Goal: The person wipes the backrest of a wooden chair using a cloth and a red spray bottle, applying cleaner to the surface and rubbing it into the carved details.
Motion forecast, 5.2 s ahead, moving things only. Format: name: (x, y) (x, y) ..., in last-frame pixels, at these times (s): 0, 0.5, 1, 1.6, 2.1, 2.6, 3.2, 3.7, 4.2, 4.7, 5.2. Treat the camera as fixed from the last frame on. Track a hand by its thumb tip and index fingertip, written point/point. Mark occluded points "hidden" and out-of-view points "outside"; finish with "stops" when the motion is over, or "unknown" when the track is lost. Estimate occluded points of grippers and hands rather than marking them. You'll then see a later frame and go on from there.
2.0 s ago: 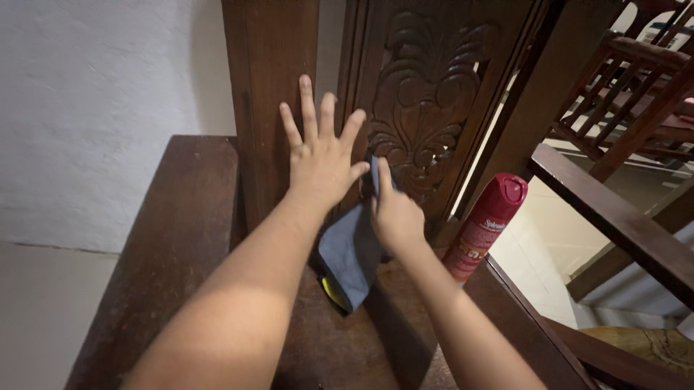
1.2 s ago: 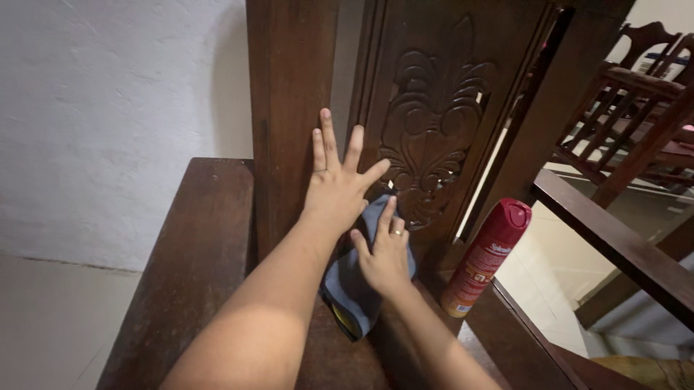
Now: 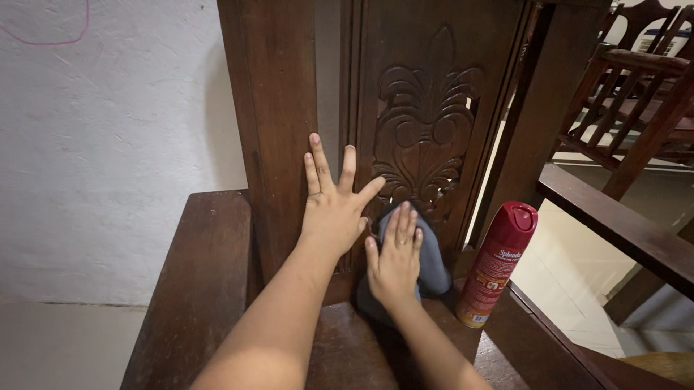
blue-grey cloth with yellow underside: (412, 265) (412, 265) (410, 266) (408, 274) (384, 286) (386, 288) (380, 286) (383, 284) (377, 281) (380, 286) (360, 285)
left hand: (367, 221)/(384, 178) (367, 222)/(384, 180) (366, 224)/(383, 180) (368, 226)/(386, 182) (369, 233)/(384, 187) (365, 235)/(383, 190) (360, 239)/(381, 195) (358, 226)/(378, 185) (354, 228)/(377, 189) (337, 219)/(377, 174) (335, 225)/(374, 174)
right hand: (370, 238)/(401, 208) (373, 225)/(413, 198) (364, 232)/(405, 203) (377, 250)/(399, 215) (381, 240)/(398, 224) (387, 241)/(398, 217) (406, 236)/(397, 232) (362, 228)/(386, 200) (385, 218)/(387, 201) (390, 234)/(393, 221) (404, 229)/(390, 223)

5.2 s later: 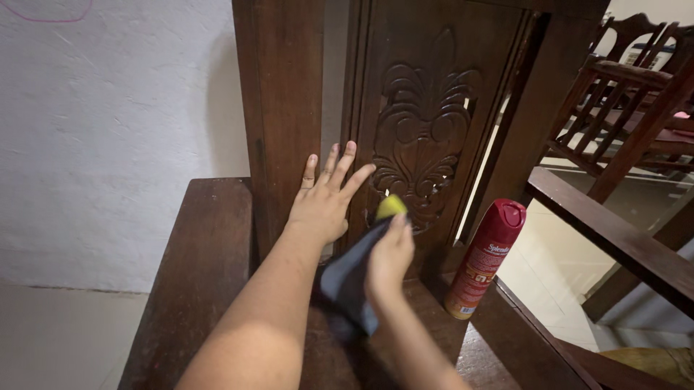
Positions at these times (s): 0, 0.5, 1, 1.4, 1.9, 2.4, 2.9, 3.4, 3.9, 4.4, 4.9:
blue-grey cloth with yellow underside: (354, 271) (354, 271) (360, 268) (347, 294) (354, 271) (364, 276) (356, 269) (352, 274) (353, 275) (364, 278) (376, 276)
left hand: (332, 212)/(371, 163) (343, 205)/(372, 162) (344, 216)/(372, 164) (332, 215)/(374, 163) (342, 210)/(375, 163) (340, 217)/(370, 155) (349, 188)/(369, 141) (344, 215)/(367, 142) (344, 213)/(369, 144) (349, 212)/(368, 145) (358, 209)/(392, 167)
right hand: (398, 217)/(385, 212) (348, 210)/(373, 184) (369, 202)/(373, 181) (360, 263)/(358, 234) (355, 207)/(373, 184) (365, 223)/(367, 202) (363, 186)/(377, 170) (355, 218)/(371, 188) (349, 223)/(374, 193) (368, 217)/(379, 186) (357, 218)/(384, 185)

